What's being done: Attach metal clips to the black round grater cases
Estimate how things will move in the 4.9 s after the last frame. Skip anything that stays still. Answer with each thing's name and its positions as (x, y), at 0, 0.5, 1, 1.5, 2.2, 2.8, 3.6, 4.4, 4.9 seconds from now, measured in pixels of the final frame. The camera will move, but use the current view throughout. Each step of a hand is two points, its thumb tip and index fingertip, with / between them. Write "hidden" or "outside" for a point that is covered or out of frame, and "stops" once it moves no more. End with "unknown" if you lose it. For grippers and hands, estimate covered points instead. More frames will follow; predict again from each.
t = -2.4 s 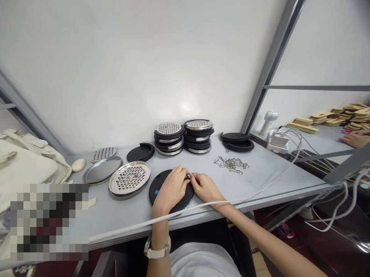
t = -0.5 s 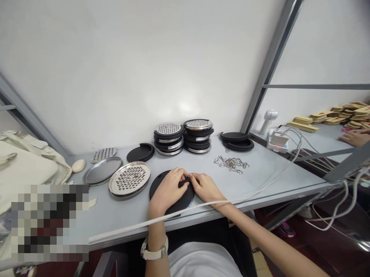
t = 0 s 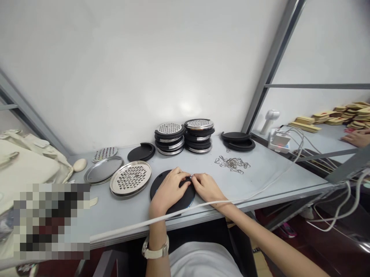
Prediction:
black round grater case: (172, 192) (172, 191) (172, 191) (172, 191) (171, 190) (172, 190) (175, 187) (216, 117) (196, 120)
left hand: (189, 181)/(194, 178) (189, 181)/(194, 178) (187, 181)/(191, 180) (187, 181)/(190, 180) (187, 180)/(191, 179) (187, 180)/(191, 175) (187, 176)/(189, 175) (178, 166)/(183, 165) (178, 166)/(183, 165)
right hand: (193, 177)/(191, 187) (193, 178)/(191, 187) (192, 177)/(190, 185) (192, 177)/(190, 185) (192, 173)/(194, 182) (223, 166)/(216, 159) (191, 178)/(188, 175) (223, 133)/(231, 120) (207, 122)/(200, 116)

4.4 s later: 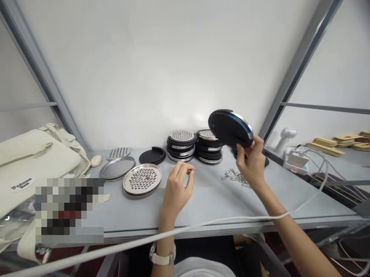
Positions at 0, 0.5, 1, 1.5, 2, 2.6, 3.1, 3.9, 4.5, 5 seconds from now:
black round grater case: (230, 129) (209, 130) (210, 130) stops
rimmed perforated steel lid: (142, 179) (142, 179) (142, 179) (142, 179) (142, 178) (143, 178) (144, 175) (193, 178) (211, 175) (211, 175)
plain silver round tray: (118, 168) (118, 168) (118, 168) (118, 168) (118, 168) (118, 168) (118, 168) (118, 168) (119, 167) (129, 152)
left hand: (190, 173)/(196, 172) (190, 173)/(196, 173) (191, 173)/(196, 173) (185, 174)/(189, 175) (156, 188)/(155, 183) (155, 187)/(155, 186) (152, 182)/(154, 183) (193, 188)/(199, 192) (132, 168)/(129, 168) (129, 156)/(128, 154)
right hand: (238, 146)/(247, 134) (221, 133)/(213, 127) (219, 141)/(216, 129) (184, 173)/(184, 172) (186, 174)/(184, 175) (185, 175)/(183, 176) (185, 175)/(183, 176) (198, 158)/(195, 160) (195, 162)/(193, 164) (193, 163)/(189, 165)

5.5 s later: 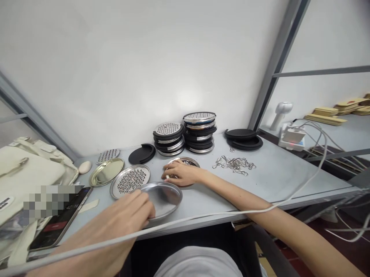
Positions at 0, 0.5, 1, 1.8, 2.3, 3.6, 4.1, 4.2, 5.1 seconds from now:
plain silver round tray: (158, 200) (174, 199) stops
flat perforated grater disc: (109, 155) (109, 155) (112, 154) (112, 155) hidden (175, 166) (180, 184) (179, 187) (174, 194)
left hand: (145, 229)/(156, 223) (169, 222)/(175, 231) (121, 153)/(120, 153) (113, 155)/(112, 153) unknown
right hand: (167, 181)/(163, 180) (174, 168)/(177, 171) (176, 166)/(179, 170) (176, 166)/(179, 170) (176, 166)/(179, 170) (181, 156)/(178, 154) (184, 171)/(178, 171) (185, 173)/(178, 174) (179, 184)/(177, 185)

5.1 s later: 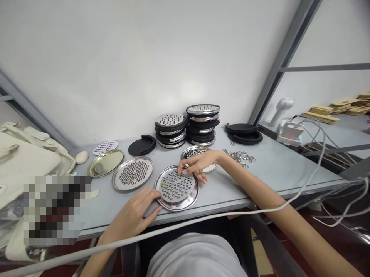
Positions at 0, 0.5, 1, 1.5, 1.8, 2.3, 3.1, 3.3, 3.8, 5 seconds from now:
left hand: (159, 208)/(163, 197) (158, 207)/(166, 196) (158, 206)/(164, 198) (157, 206)/(165, 203) (157, 205)/(163, 202) (157, 205)/(164, 199) (157, 204)/(164, 203) (158, 205)/(163, 200) (189, 218)/(194, 175) (186, 206)/(187, 181)
right hand: (183, 175)/(179, 176) (187, 170)/(180, 170) (184, 205)/(162, 180) (183, 200)/(164, 178) (182, 201)/(164, 182) (177, 174)/(170, 168) (183, 167)/(183, 170) (183, 170)/(182, 171) (184, 166)/(187, 171) (181, 165)/(187, 171)

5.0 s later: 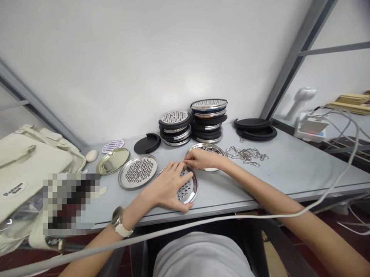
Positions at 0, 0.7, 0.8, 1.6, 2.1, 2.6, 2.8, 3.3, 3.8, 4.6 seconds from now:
left hand: (190, 206)/(192, 180) (190, 203)/(190, 183) (190, 203)/(189, 183) (189, 200)/(190, 184) (188, 201)/(188, 185) (189, 201)/(188, 188) (191, 202)/(187, 189) (191, 202)/(187, 188) (191, 202)/(191, 180) (168, 207)/(174, 185)
right hand: (185, 163)/(191, 169) (185, 164)/(188, 170) (186, 164)/(188, 171) (189, 173)/(189, 171) (188, 174)/(190, 173) (189, 175)/(191, 174) (189, 175)/(191, 173) (188, 174)/(191, 173) (189, 172)/(191, 173) (179, 173)/(191, 171)

